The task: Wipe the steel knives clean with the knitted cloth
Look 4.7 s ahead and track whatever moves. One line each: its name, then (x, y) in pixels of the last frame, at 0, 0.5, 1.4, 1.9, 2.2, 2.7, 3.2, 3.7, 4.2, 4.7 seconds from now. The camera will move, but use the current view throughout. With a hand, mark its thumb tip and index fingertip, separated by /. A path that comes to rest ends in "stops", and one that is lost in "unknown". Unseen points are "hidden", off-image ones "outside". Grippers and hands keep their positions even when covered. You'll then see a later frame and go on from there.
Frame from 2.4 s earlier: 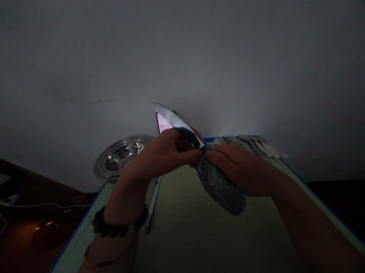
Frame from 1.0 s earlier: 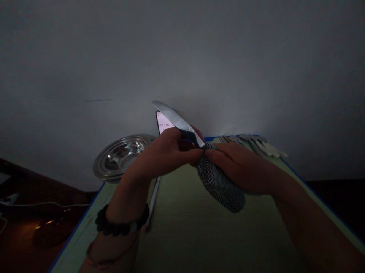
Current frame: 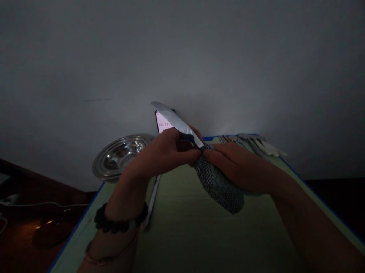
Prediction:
grey-green knitted cloth: (220, 184) (220, 184) (220, 184) (220, 184) (220, 185) (220, 184) (235, 176) (212, 177) (235, 172) (219, 191)
steel table knife: (200, 143) (200, 144) (200, 144) (201, 144) (201, 144) (201, 145) (187, 138) (188, 144) (181, 131) (163, 137)
left hand: (200, 156)/(203, 147) (201, 156)/(203, 146) (201, 156)/(203, 148) (202, 156)/(204, 148) (201, 155)/(203, 147) (202, 154)/(203, 150) (169, 126)/(169, 136) (179, 130)/(175, 147) (160, 113)/(159, 129) (146, 109)/(148, 124)
right hand: (203, 151)/(211, 170) (203, 151)/(211, 170) (203, 152)/(211, 170) (203, 152)/(211, 170) (202, 152)/(211, 169) (203, 153)/(209, 170) (216, 153)/(221, 165) (196, 152)/(201, 165) (216, 147)/(217, 159) (205, 178)/(208, 181)

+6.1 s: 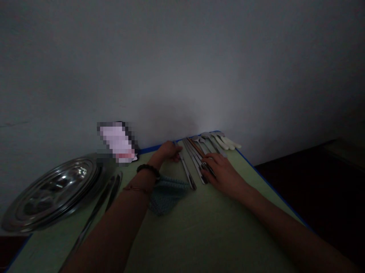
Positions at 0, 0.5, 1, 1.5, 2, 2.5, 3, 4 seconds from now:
right hand: (203, 171)/(201, 161) (201, 177)/(197, 165) (201, 178)/(197, 165) (201, 183)/(197, 164) (203, 180)/(196, 165) (202, 180)/(197, 165) (212, 173)/(200, 162) (199, 177)/(194, 165)

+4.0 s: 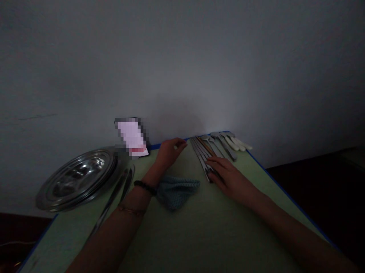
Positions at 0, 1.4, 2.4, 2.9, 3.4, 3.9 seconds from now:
grey-green knitted cloth: (176, 192) (158, 178) (163, 180) (174, 166) (170, 173) (181, 156)
steel table knife: (124, 195) (122, 201) (129, 200) (136, 189) (135, 195) (144, 184)
left hand: (185, 144)/(186, 145) (131, 204)/(137, 198) (120, 212)/(131, 198) (134, 194)/(136, 192) (138, 194)/(140, 192) (144, 182)/(147, 187)
right hand: (211, 174)/(206, 162) (164, 191)/(161, 174) (170, 175)/(170, 171) (185, 160)/(185, 162) (179, 163)/(180, 166) (189, 157)/(192, 156)

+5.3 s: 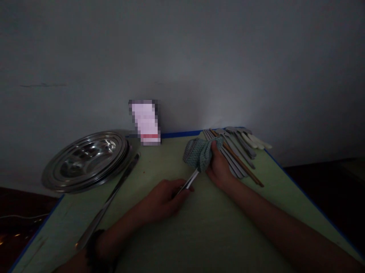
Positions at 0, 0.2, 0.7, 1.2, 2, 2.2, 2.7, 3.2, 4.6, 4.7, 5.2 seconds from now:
grey-green knitted cloth: (200, 154) (194, 156) (193, 158) (198, 150) (196, 152) (198, 152) (202, 153) (198, 155) (200, 154) (199, 154) (193, 158)
steel table knife: (193, 177) (190, 175) (186, 180) (189, 172) (189, 174) (190, 174) (192, 175) (191, 176) (191, 176) (191, 176) (189, 174)
left hand: (190, 190)/(192, 195) (188, 186)/(190, 192) (189, 186)/(190, 190) (188, 183)/(189, 188) (189, 185)/(188, 192) (190, 186)/(190, 192) (190, 189)/(190, 193) (189, 190)/(187, 195) (189, 189)/(190, 194) (189, 189)/(188, 195) (189, 186)/(185, 194)
right hand: (213, 140)/(202, 144) (206, 141)/(199, 148) (194, 151)/(194, 150) (205, 145)/(201, 146) (203, 145)/(200, 145) (208, 141)/(200, 142) (214, 138)/(198, 139) (209, 140)/(199, 143) (210, 141)/(202, 141) (210, 141)/(201, 141) (202, 145)/(199, 146)

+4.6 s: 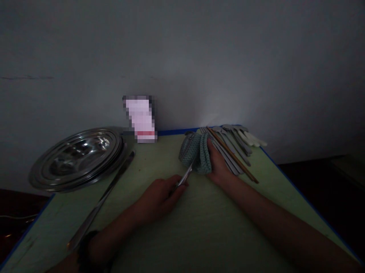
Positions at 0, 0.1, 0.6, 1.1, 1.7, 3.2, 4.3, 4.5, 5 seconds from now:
grey-green knitted cloth: (196, 152) (195, 152) (189, 155) (193, 153) (197, 150) (196, 151) (194, 157) (194, 156) (196, 153)
left hand: (185, 186)/(185, 191) (185, 187)/(184, 192) (184, 183)/(180, 191) (183, 182)/(183, 188) (184, 184)/(183, 190) (189, 210)/(192, 206) (186, 199)/(199, 185) (185, 196)/(194, 172) (184, 195)/(190, 167)
right hand: (206, 138)/(198, 138) (206, 138)/(197, 139) (198, 142)/(195, 144) unknown

